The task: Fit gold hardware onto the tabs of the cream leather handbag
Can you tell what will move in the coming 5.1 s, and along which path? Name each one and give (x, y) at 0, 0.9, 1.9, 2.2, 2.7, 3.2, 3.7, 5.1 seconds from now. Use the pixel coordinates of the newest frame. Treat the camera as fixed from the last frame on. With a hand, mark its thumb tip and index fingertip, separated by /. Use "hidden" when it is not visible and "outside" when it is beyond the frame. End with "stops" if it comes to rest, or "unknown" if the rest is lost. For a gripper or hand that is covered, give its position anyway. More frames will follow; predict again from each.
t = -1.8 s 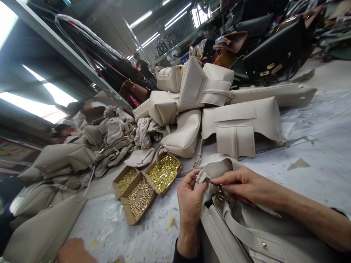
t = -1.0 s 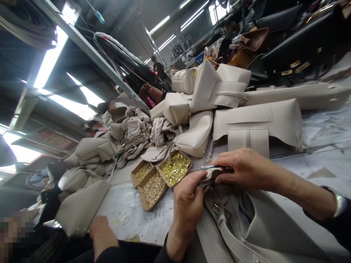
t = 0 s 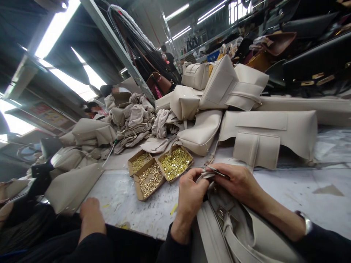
cream leather handbag with gold clasp: (239, 230) (228, 225) (217, 209) (216, 211) (223, 225) (221, 229) stops
dark thread snips: (218, 172) (216, 166) (216, 165) (217, 164) (218, 166) (226, 168) (225, 168) hidden
right hand: (213, 176)/(205, 170) (208, 176)/(204, 174) (207, 178)/(206, 174) (207, 177)/(207, 174) (211, 178)/(206, 173) (213, 177)/(211, 173) (210, 177)/(211, 175) (230, 178)/(225, 184)

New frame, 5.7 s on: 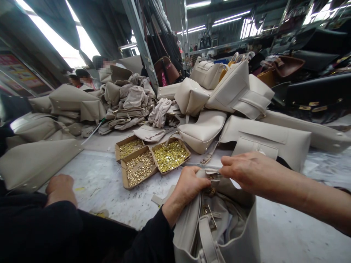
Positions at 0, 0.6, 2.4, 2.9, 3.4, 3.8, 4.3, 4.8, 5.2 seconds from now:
cream leather handbag with gold clasp: (216, 223) (215, 221) (224, 216) (220, 215) (216, 214) (213, 214) (217, 213) (216, 209) (212, 211)
white glue pouch with needle tip: (236, 175) (245, 156) (208, 151) (150, 169) (141, 171) stops
right hand: (236, 172)/(231, 181) (227, 172)/(230, 179) (214, 154)/(203, 154) (145, 196)/(146, 202) (186, 168)/(181, 156) (218, 187)/(209, 185) (223, 188)/(215, 185) (221, 187)/(216, 180) (216, 194)/(211, 175)

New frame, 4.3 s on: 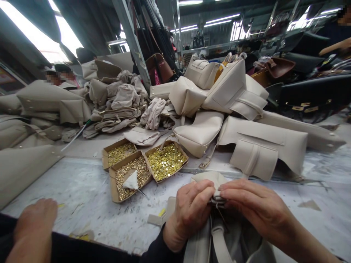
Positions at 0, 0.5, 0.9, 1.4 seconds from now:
cream leather handbag with gold clasp: (225, 234) (223, 228) (218, 230) (224, 227)
right hand: (229, 201)/(220, 198) (226, 199)/(220, 191) (220, 208)/(215, 186) (230, 199)/(220, 191)

